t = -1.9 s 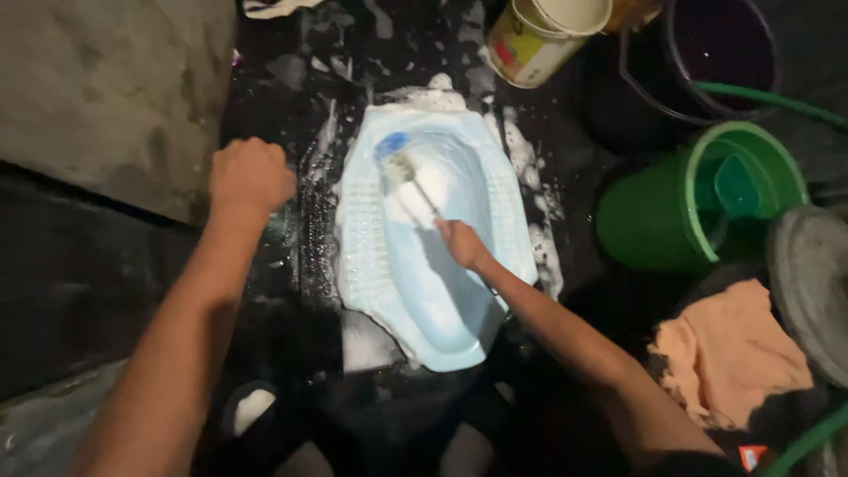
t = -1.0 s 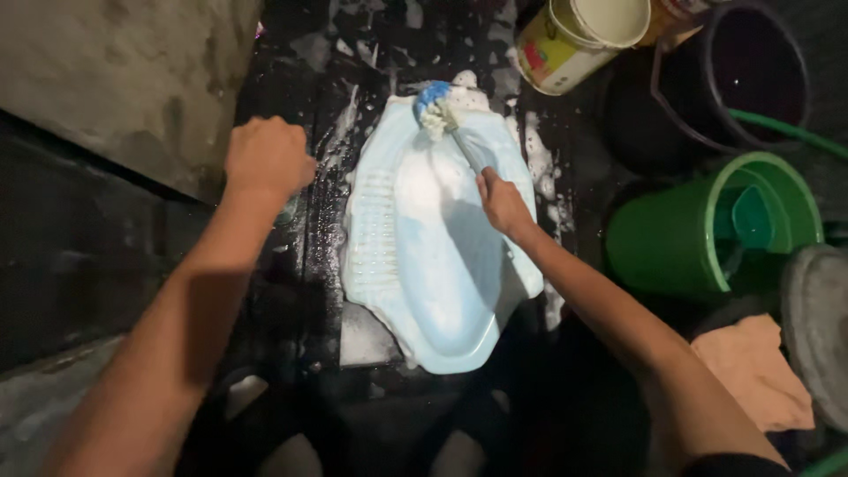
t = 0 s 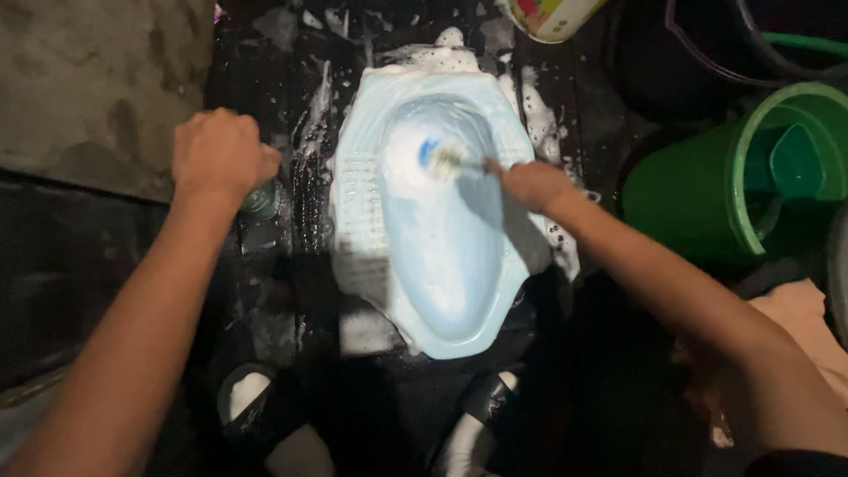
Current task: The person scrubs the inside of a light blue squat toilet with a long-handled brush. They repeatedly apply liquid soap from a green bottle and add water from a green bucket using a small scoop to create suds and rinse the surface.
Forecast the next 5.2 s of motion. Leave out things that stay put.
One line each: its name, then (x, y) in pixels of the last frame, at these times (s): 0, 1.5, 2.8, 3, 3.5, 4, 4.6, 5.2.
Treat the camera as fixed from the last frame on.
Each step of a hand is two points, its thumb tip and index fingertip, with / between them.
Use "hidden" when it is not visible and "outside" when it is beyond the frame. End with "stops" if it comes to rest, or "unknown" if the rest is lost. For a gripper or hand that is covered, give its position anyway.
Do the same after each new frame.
long-handled toilet brush with blue and white bristles: (485, 167) (462, 181) (491, 200) (499, 246) (499, 231) (500, 183) (495, 114) (465, 123)
right hand: (503, 179)/(483, 165) (485, 203)/(468, 198) (521, 210)/(510, 210) (530, 222)/(519, 217) (522, 216)/(517, 209) (516, 173)/(520, 171) (501, 135)/(492, 126) (491, 144)/(503, 150)

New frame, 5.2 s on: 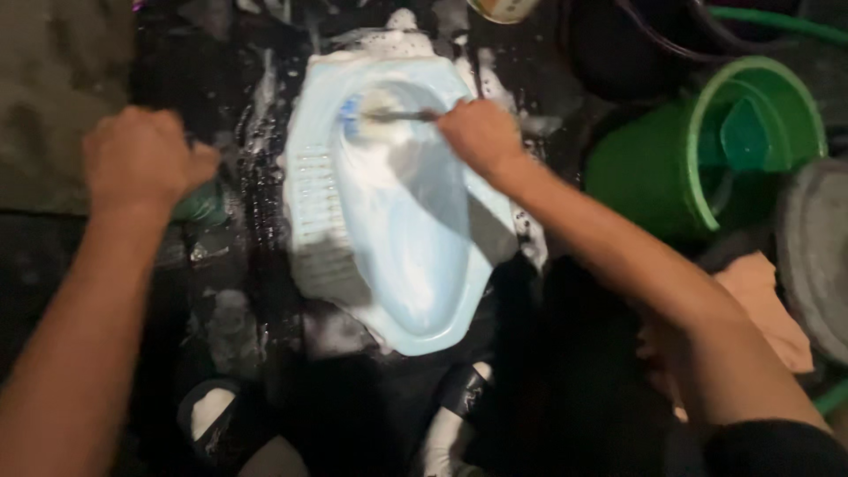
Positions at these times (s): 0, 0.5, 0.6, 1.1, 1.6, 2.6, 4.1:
long-handled toilet brush with blue and white bristles: (427, 117) (465, 130) (435, 156) (424, 185) (431, 194) (422, 217) (496, 238)
right hand: (455, 137)/(467, 144) (459, 142)/(456, 136) (457, 156)/(455, 155) (446, 187)/(445, 188) (446, 203)/(452, 204) (452, 229)/(458, 227) (525, 208)/(508, 213)

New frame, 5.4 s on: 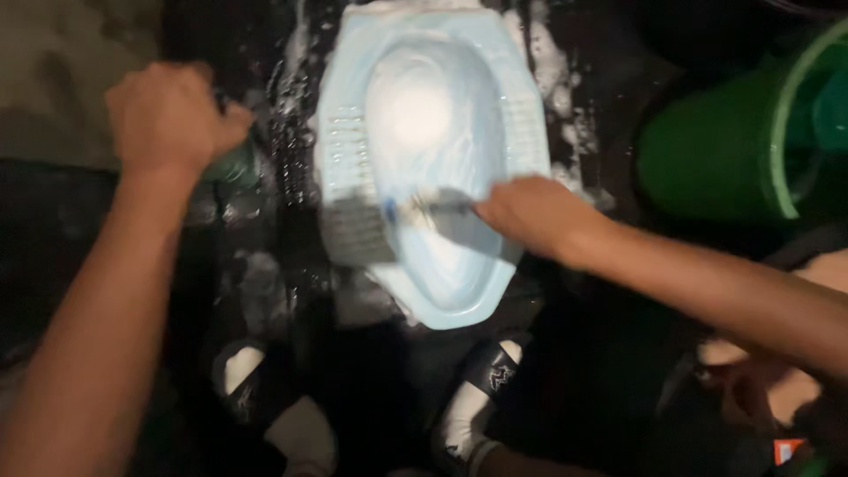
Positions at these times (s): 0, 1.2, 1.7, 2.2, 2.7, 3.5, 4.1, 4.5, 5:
long-handled toilet brush with blue and white bristles: (466, 207) (448, 172) (435, 180) (429, 101) (436, 91) (423, 104) (473, 191) (436, 158) (419, 121)
left hand: (232, 106)/(200, 97) (233, 103)/(212, 89) (247, 103)/(221, 87) (237, 105)/(214, 92) (242, 103)/(216, 82) (342, 136)/(321, 122) (420, 173)/(424, 159) (389, 173)/(382, 166) (401, 180)/(387, 184)
right hand: (491, 209)/(506, 211) (505, 185)/(498, 166) (472, 168)/(477, 156) (461, 122)/(473, 119) (456, 127)/(466, 119) (427, 109)/(412, 139) (651, 49)/(653, 67) (677, 47)/(669, 63) (661, 55)/(655, 51)

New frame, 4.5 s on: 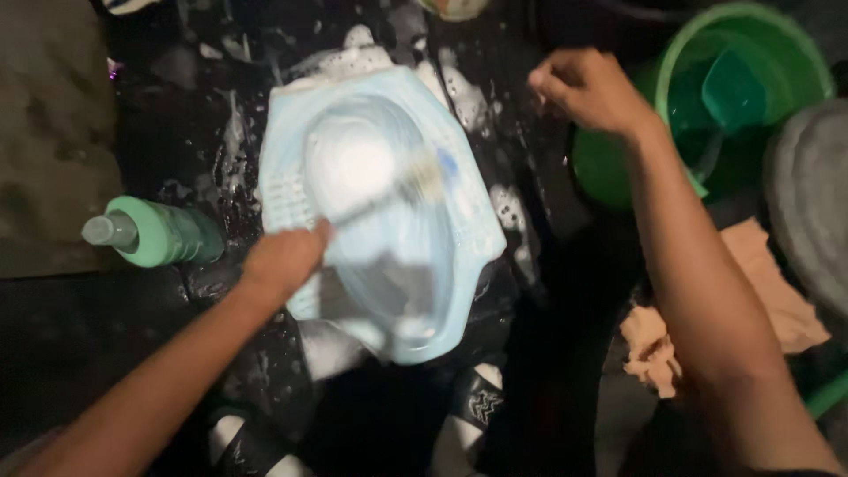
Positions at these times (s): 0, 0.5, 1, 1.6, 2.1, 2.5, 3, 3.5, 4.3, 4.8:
long-handled toilet brush with blue and white bristles: (364, 209) (342, 180) (377, 302) (405, 317) (406, 257) (402, 177) (382, 132) (338, 92) (356, 131) (338, 122)
left hand: (320, 233)/(316, 226) (334, 236)/(325, 242) (324, 340)/(324, 316) (349, 305)/(361, 286) (340, 258)/(336, 256) (334, 208)/(367, 169) (342, 170)/(367, 130) (334, 133)/(334, 107) (316, 190)/(332, 140) (321, 188)/(333, 139)
right hand: (532, 79)/(536, 91) (524, 87)/(524, 83) (528, 88)/(529, 83) (524, 95)/(524, 81) (527, 97)/(527, 79) (530, 103)/(529, 83) (532, 104)/(530, 83) (529, 111)/(529, 90) stops

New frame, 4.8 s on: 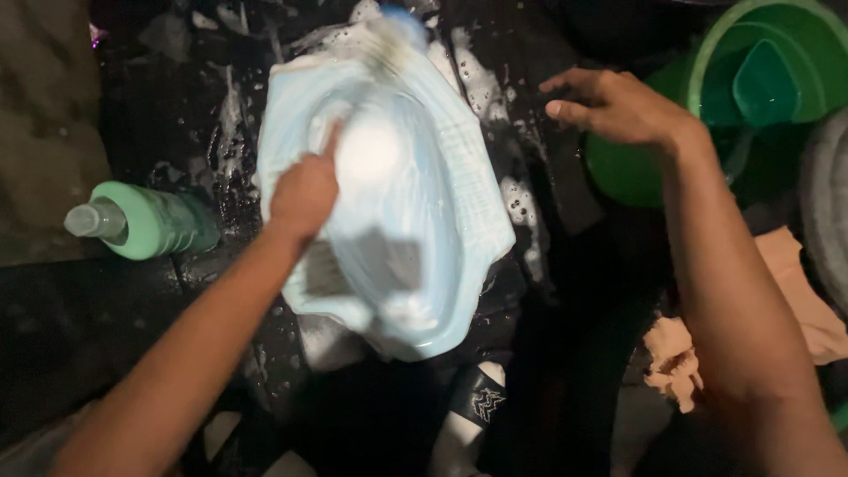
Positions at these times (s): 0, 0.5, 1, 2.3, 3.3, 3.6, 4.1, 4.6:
long-handled toilet brush with blue and white bristles: (347, 111) (302, 121) (387, 176) (349, 183) (387, 125) (374, 183) (397, 249) (375, 140)
left hand: (329, 180)/(342, 130) (287, 194)/(290, 136) (405, 222)/(392, 223) (175, 153)/(145, 135) (168, 161)/(148, 151) (162, 154)/(144, 143) (165, 160)/(145, 147) (167, 160)/(145, 146)
right hand: (552, 112)/(549, 86) (552, 114)/(549, 89) (478, 179)/(490, 170) (382, 192)/(399, 198) (415, 165)/(442, 165) (416, 202)/(425, 181) (416, 223)/(426, 198) (413, 163)/(433, 156)

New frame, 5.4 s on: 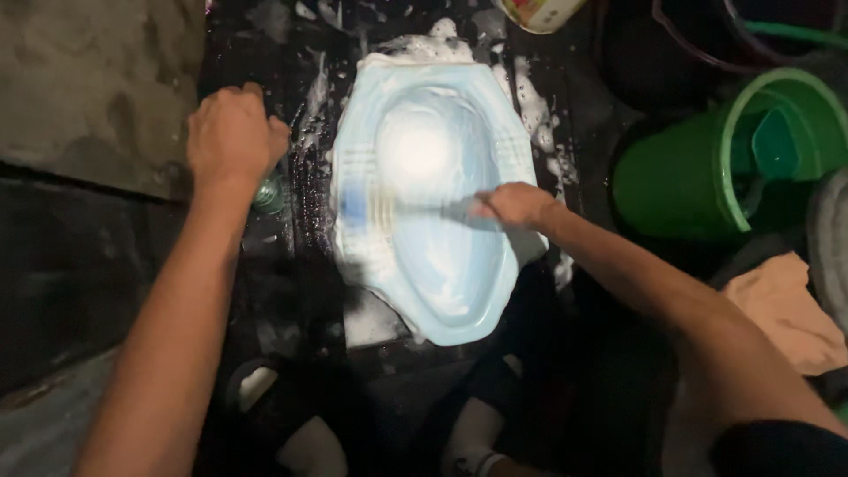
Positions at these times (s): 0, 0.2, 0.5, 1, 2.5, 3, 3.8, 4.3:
long-handled toilet brush with blue and white bristles: (435, 208) (433, 169) (438, 135) (449, 129) (441, 128) (424, 166) (423, 177) (422, 211)
left hand: (270, 121)/(250, 107) (270, 121)/(249, 108) (270, 122)/(251, 108) (266, 120)/(251, 111) (271, 118)/(256, 107) (263, 128)/(242, 117) (266, 149)/(241, 142) (363, 200)/(352, 192)
right hand: (472, 205)/(484, 196) (469, 199)/(485, 190) (463, 170)/(480, 182) (458, 162)/(470, 184) (454, 166)/(467, 177) (464, 196)/(473, 188) (450, 206)/(465, 205) (425, 231)/(424, 244)

